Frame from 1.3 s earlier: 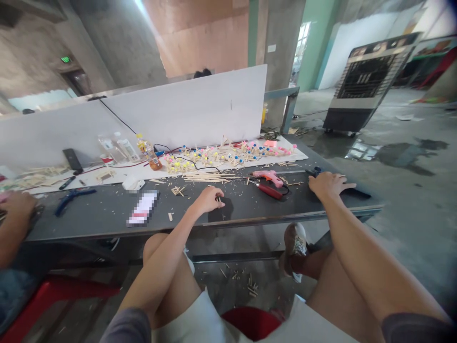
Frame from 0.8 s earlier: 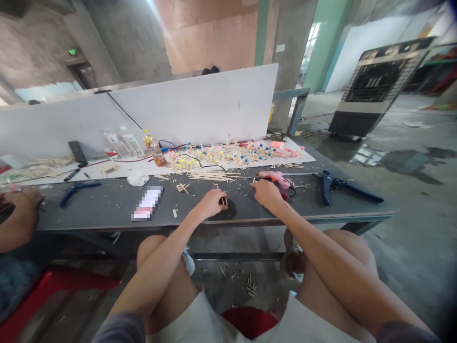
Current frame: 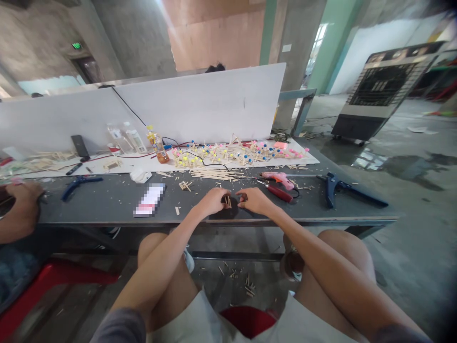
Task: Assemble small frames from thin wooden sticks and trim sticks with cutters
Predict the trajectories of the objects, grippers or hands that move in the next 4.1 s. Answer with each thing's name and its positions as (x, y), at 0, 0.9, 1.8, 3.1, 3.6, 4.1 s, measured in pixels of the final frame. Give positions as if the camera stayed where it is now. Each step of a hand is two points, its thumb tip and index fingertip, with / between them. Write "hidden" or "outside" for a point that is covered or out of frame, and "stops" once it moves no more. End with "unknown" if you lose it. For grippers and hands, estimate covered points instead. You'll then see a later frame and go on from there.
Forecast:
large dark blue cutters: (341, 188) (341, 188) (341, 188) hidden hidden (329, 177)
left hand: (227, 205)/(232, 196) (226, 205)/(233, 197) (226, 204)/(232, 194) (208, 182)/(213, 184) (210, 177)/(217, 174) (212, 163)/(211, 166)
right hand: (239, 205)/(235, 196) (234, 203)/(232, 198) (233, 212)/(230, 205) unknown

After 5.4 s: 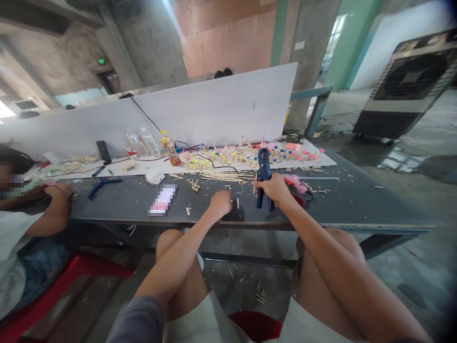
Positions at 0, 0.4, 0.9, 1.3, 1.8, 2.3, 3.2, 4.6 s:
large dark blue cutters: (264, 176) (259, 178) (254, 179) (265, 172) (263, 172) (267, 171) (261, 182) (249, 200)
long thin wooden stick: (256, 179) (251, 180) (246, 176) (254, 174) (252, 175) (255, 172) (242, 165) (247, 176)
left hand: (230, 204)/(230, 203) (236, 192)/(236, 196) (249, 192)/(246, 196) (249, 193)/(248, 197) (250, 194)/(248, 197) (250, 195)/(248, 196) (241, 190)/(240, 190) (236, 200)/(238, 199)
right hand: (252, 183)/(255, 183) (247, 186)/(250, 185) (243, 188)/(246, 187) (250, 178)/(254, 177) (248, 179)/(252, 179) (250, 179)/(253, 178) (255, 185)/(258, 187) (248, 206)/(252, 205)

